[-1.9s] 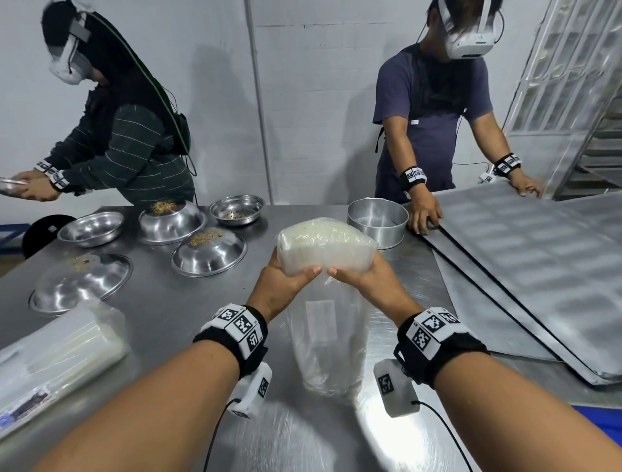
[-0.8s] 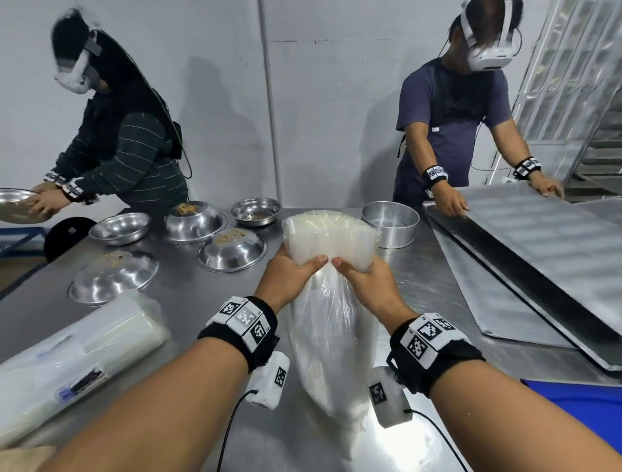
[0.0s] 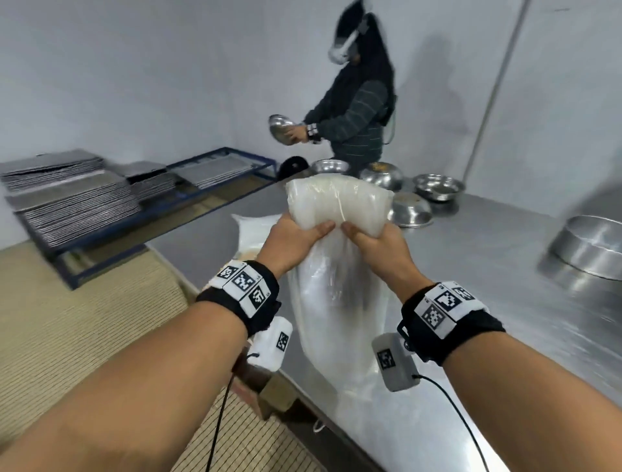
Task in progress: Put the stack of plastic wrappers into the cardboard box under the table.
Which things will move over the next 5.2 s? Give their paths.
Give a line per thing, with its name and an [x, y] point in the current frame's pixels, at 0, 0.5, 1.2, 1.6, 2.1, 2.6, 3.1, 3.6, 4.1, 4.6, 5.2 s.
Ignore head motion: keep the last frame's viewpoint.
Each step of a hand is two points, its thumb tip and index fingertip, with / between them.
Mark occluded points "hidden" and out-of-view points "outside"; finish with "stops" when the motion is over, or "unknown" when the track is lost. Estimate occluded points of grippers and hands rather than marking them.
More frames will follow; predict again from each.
clear pack of plastic wrappers: [338, 282] [109, 337] [47, 354] [92, 348] [132, 356] [172, 367] [221, 355] [235, 352] [248, 349] [252, 356] [231, 347]
left hand: [340, 220]/[323, 212] [129, 258]/[120, 241] [81, 309]/[79, 294] [116, 324]/[118, 317] [151, 330]/[153, 323] [191, 321]/[190, 325] [243, 306]/[244, 303] unknown
right hand: [350, 223]/[355, 219] [144, 257]/[167, 252] [96, 308]/[113, 310] [129, 324]/[135, 330] [160, 329]/[168, 332] [202, 322]/[210, 326] [253, 310]/[265, 315] unknown

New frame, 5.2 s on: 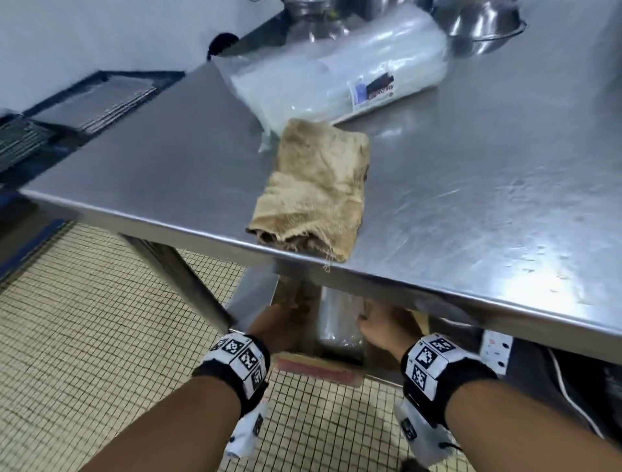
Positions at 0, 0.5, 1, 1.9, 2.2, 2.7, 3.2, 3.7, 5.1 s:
labelled pack of plastic wrappers: [338, 76] [338, 76] [338, 76] [345, 81] [347, 96] [346, 111] outside outside outside
left hand: [303, 317]/[300, 315] [260, 323]/[251, 284] [290, 89]/[273, 87] [329, 20]/[316, 24] [336, 35]/[319, 45] [342, 51]/[332, 77] outside outside outside
right hand: [358, 313]/[365, 318] [373, 347]/[400, 330] [428, 106]/[450, 106] [406, 36]/[426, 58] [391, 50]/[401, 64] [378, 44]/[410, 85] outside outside outside

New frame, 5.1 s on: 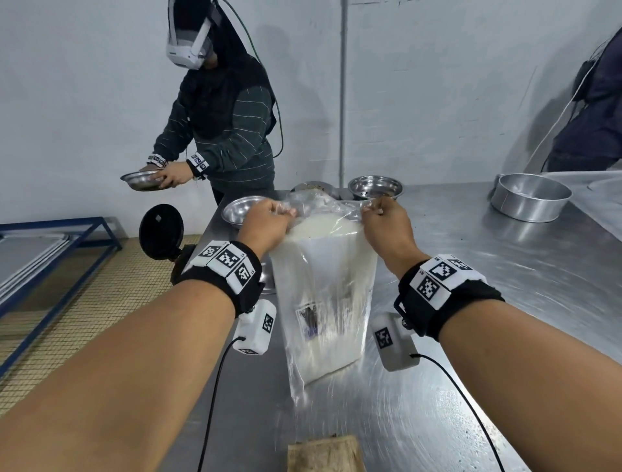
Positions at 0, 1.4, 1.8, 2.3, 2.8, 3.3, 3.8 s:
labelled pack of plastic wrappers: [326, 292] [323, 297] [324, 296] [326, 300] [326, 324] outside outside
left hand: [294, 208]/[289, 215] [290, 218]/[295, 210] [290, 225]/[277, 216] [296, 256]/[278, 243] [284, 255]/[270, 244] [243, 373]/[241, 349] outside
right hand: [369, 205]/[364, 209] [327, 247]/[335, 203] [327, 239]/[341, 222] [338, 259]/[349, 239] [344, 256]/[351, 238] [340, 387]/[348, 360] outside

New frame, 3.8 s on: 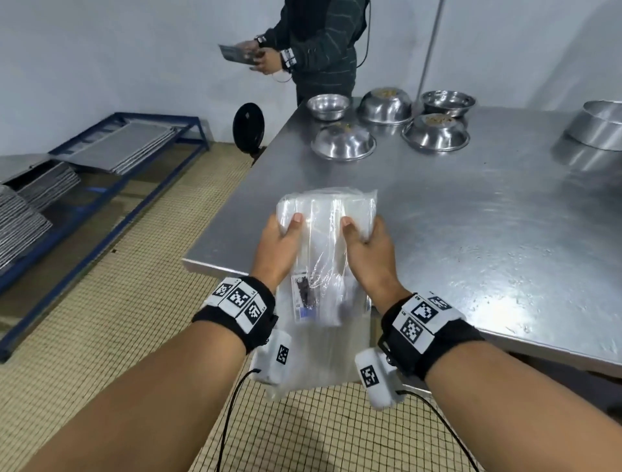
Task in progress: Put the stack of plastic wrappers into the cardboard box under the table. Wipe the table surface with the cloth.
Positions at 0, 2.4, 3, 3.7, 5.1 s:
labelled pack of plastic wrappers: [324, 287] [344, 314] [339, 329] [335, 329] [336, 336]
folded tan cloth: [346, 300] [346, 300] [346, 300] [346, 300] [348, 273]
left hand: [299, 212]/[294, 208] [337, 276]/[335, 275] [339, 298]/[332, 295] [326, 333]/[320, 328] [326, 249]/[318, 233]
right hand: [346, 218]/[352, 216] [360, 279]/[366, 279] [345, 304]/[356, 295] [333, 334]/[341, 322] [352, 239]/[362, 223]

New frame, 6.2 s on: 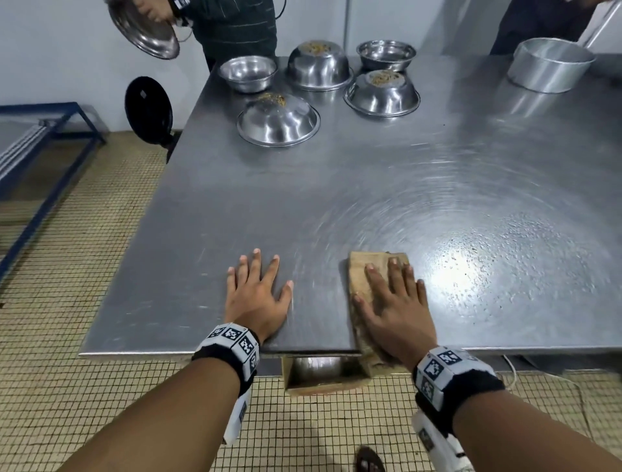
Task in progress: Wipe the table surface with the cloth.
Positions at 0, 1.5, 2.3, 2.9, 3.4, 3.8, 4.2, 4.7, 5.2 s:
folded tan cloth: [381, 307] [467, 265] [541, 304] [543, 260] [599, 312] [619, 275] [575, 285] outside [620, 264]
left hand: [287, 281]/[273, 254] [388, 271]/[375, 243] [464, 273]/[441, 247] [463, 271]/[440, 245] [464, 270]/[441, 245] [459, 271]/[438, 246] [489, 274]/[465, 249] [561, 269]/[529, 242] [558, 268]/[530, 241]
right hand: [360, 296]/[372, 262] [462, 255]/[479, 230] [543, 302]/[548, 265] [554, 252]/[564, 225] [621, 312]/[619, 273] outside [599, 283]/[600, 251] outside outside

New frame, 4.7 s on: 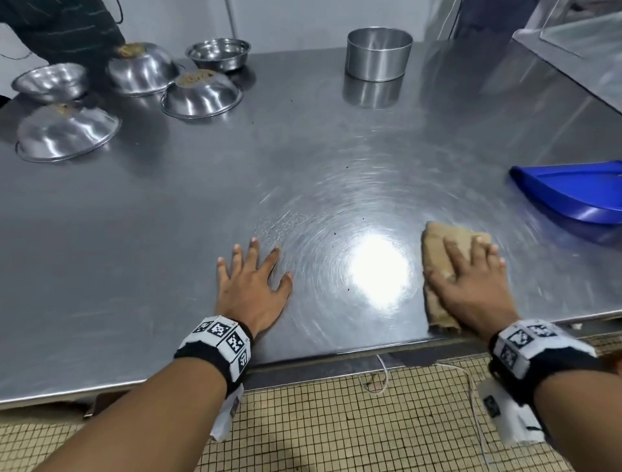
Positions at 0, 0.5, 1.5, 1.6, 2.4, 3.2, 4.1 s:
folded tan cloth: [455, 274] [409, 253] [379, 241] [360, 243] [370, 226] [379, 218] [291, 213]
left hand: [290, 272]/[275, 244] [289, 271]/[275, 242] [238, 246]/[231, 219] [238, 245]/[230, 218] [232, 243]/[228, 216] [186, 214]/[183, 196] [182, 208]/[178, 191]
right hand: [427, 272]/[445, 240] [381, 247]/[401, 218] [349, 233]/[373, 209] [337, 235]/[359, 209] [347, 218]/[368, 195] [359, 213]/[374, 191] [272, 211]/[284, 184]

